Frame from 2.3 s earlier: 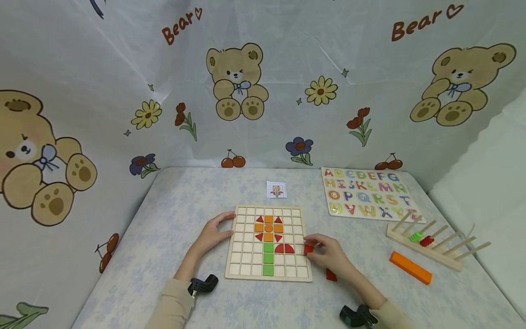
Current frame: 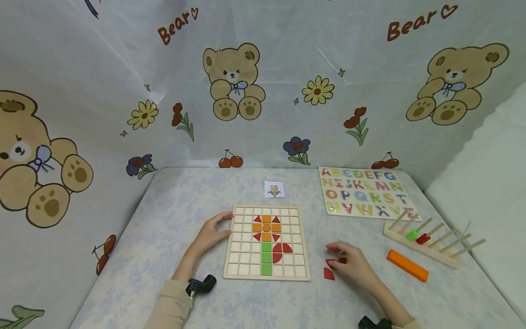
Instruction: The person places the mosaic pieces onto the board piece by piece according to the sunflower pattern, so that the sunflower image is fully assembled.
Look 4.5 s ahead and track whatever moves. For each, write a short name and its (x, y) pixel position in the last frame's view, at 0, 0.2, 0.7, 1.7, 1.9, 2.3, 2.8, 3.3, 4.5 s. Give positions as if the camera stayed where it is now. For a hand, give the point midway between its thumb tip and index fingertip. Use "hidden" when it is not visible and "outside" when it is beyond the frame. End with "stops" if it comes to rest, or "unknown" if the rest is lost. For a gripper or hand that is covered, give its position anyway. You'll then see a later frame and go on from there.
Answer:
red quarter-circle mosaic piece: (330, 262) (330, 262) (326, 258) (301, 245) (284, 243) (260, 253) (256, 255) stops
right hand: (330, 256) (332, 261) (328, 257) (303, 245) (286, 243) (261, 251) (256, 256) (255, 256) (259, 255)

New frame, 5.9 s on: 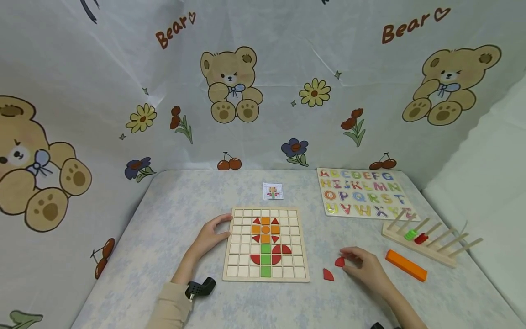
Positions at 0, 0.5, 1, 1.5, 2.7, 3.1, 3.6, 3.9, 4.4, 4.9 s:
red quarter-circle mosaic piece: (340, 262) (323, 249) (285, 241) (252, 243) (245, 249) stops
red quarter-circle mosaic piece: (328, 275) (328, 275) (328, 275) (328, 275) (328, 275) (328, 275) (328, 275) (328, 274) (328, 274) (312, 256)
right hand: (344, 260) (328, 248) (289, 239) (255, 241) (248, 248) (264, 245) (305, 252) (320, 262) (327, 272) (311, 255)

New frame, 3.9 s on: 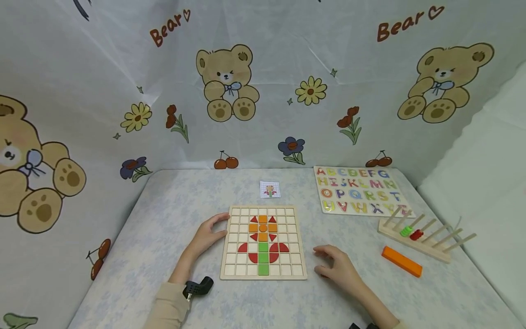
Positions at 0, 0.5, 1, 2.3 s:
red quarter-circle mosaic piece: (325, 271) (325, 271) (309, 254) (255, 247)
right hand: (317, 260) (324, 269) (308, 253) (254, 246)

